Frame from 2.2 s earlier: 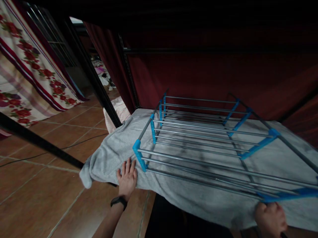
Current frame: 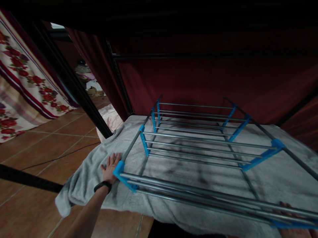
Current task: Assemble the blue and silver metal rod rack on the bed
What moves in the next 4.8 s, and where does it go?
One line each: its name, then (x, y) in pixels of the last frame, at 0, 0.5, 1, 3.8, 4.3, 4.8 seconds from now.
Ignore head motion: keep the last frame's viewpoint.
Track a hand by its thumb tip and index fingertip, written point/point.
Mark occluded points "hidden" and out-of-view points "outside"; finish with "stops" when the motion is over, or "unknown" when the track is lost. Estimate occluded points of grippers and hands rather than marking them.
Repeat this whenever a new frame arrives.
silver metal rod: hidden hidden hidden (196, 216) (196, 216) (183, 210)
left hand: (120, 165)/(120, 159) (124, 176)/(125, 167) (130, 195)/(130, 182) unknown

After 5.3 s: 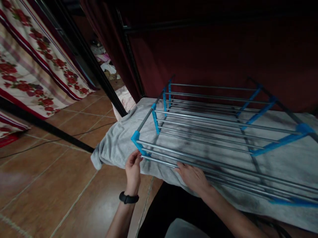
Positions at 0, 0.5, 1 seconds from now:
left hand: (140, 155)/(139, 152) (145, 159)/(146, 160) (147, 157)/(148, 161)
right hand: (177, 169)/(178, 168) (177, 169)/(178, 168) (173, 170)/(170, 162)

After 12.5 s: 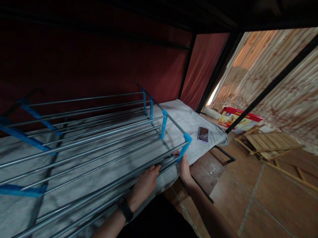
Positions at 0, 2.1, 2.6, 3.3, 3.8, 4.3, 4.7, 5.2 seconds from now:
blue and silver metal rod rack: (97, 145) (121, 150) (120, 149) (118, 150) (120, 147) stops
silver metal rod: (117, 202) (133, 195) (133, 195) (133, 195) (135, 195) (135, 196) (135, 196) (136, 194)
left hand: (156, 173)/(161, 167) outside outside outside outside outside outside outside

